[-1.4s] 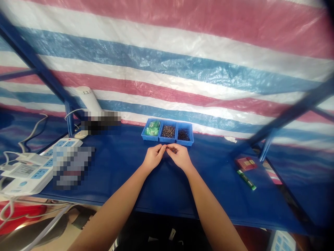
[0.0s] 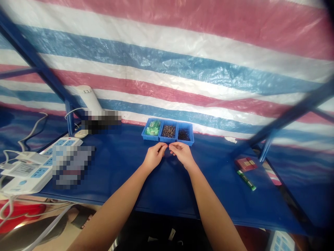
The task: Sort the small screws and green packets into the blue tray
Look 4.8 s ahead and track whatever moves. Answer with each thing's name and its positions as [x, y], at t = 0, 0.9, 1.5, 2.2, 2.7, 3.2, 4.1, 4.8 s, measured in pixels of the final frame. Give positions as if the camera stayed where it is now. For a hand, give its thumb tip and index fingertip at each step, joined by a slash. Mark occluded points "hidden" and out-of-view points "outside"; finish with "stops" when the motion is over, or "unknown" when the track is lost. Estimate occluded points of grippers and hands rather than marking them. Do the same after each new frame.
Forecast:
small black screw: [168, 145] [180, 140] hidden hidden hidden hidden hidden hidden
small black screw: hidden hidden hidden [174, 152] [171, 145] [168, 146] stops
right hand: [170, 146]/[169, 146] [180, 141]/[180, 141] [177, 150]/[178, 150] [178, 155]/[173, 152] [173, 148]/[171, 144] [171, 150]/[168, 147] stops

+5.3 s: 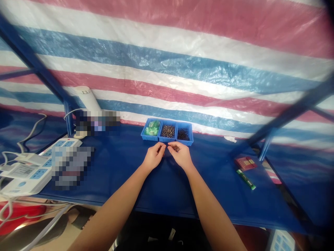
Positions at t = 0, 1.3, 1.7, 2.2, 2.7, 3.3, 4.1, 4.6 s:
small black screw: [167, 145] [169, 145] [169, 143] [179, 139] hidden hidden hidden hidden
small black screw: hidden hidden hidden [174, 155] [174, 155] [172, 154] [171, 154] [170, 148]
right hand: [170, 147]/[168, 144] [171, 144]/[169, 145] [171, 145]/[170, 143] [180, 140]/[180, 137] [175, 156]/[177, 156] [176, 154]/[174, 155] [173, 154]/[172, 154] [172, 150]/[170, 147]

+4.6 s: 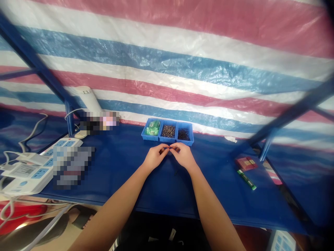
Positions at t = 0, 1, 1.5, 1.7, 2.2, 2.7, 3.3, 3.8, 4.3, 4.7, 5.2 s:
small black screw: [170, 148] [168, 145] [168, 144] [167, 145] [168, 145] [167, 145] [167, 146] [169, 145] [171, 143] [182, 136] hidden
right hand: [172, 149]/[170, 147] [171, 147]/[169, 145] [170, 148]/[168, 146] [170, 147]/[168, 146] [171, 147]/[169, 145] [170, 148]/[168, 146] [169, 147]/[168, 149] [170, 146]/[168, 146] [174, 143]/[172, 142] [183, 139]/[183, 134] [175, 156]/[174, 157]

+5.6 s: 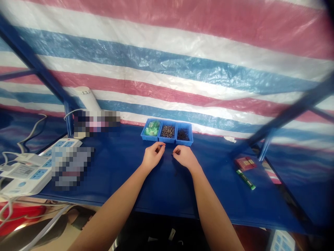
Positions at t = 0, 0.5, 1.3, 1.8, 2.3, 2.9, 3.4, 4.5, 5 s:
small black screw: [173, 155] [169, 147] [168, 146] [168, 145] [168, 145] [167, 146] [167, 145] [179, 140] hidden
right hand: [175, 154]/[173, 154] [171, 149]/[169, 148] [171, 148]/[169, 146] [171, 148]/[169, 146] [171, 148]/[169, 146] [169, 149]/[168, 147] [169, 146]/[168, 149] [180, 141]/[179, 139] [175, 154]/[173, 155]

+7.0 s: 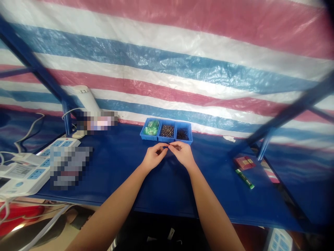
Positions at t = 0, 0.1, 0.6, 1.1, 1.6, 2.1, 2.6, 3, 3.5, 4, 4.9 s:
small black screw: [169, 145] [168, 145] [167, 144] [171, 141] [179, 139] hidden hidden hidden hidden hidden hidden
small black screw: hidden hidden hidden hidden [179, 161] [179, 161] [179, 158] [176, 154] [172, 148] [170, 148] [167, 145]
right hand: [170, 146]/[168, 145] [169, 146]/[168, 146] [168, 145]/[168, 145] [173, 143]/[172, 141] [183, 142]/[180, 139] [179, 159]/[183, 161] [182, 156]/[180, 157] [181, 152]/[182, 155] [174, 147]/[175, 152] [171, 146]/[172, 149] [169, 146]/[168, 146]

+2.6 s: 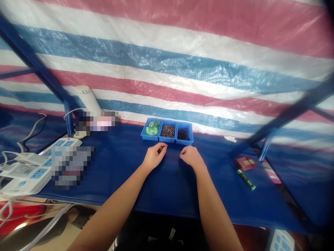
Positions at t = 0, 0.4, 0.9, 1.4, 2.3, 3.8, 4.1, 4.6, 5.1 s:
small black screw: [180, 158] [177, 154] [172, 149] [171, 148] [168, 145] stops
left hand: [165, 148]/[167, 147] [166, 148]/[167, 148] [172, 153]/[172, 148] [169, 151]/[170, 152] [167, 148]/[167, 146] stops
right hand: [183, 156]/[181, 157] [182, 152]/[183, 155] [175, 148]/[176, 152] [172, 146]/[173, 150] [170, 146]/[169, 146] [169, 147]/[168, 146] [169, 147]/[167, 146] [170, 146]/[169, 147] [170, 144]/[170, 145]

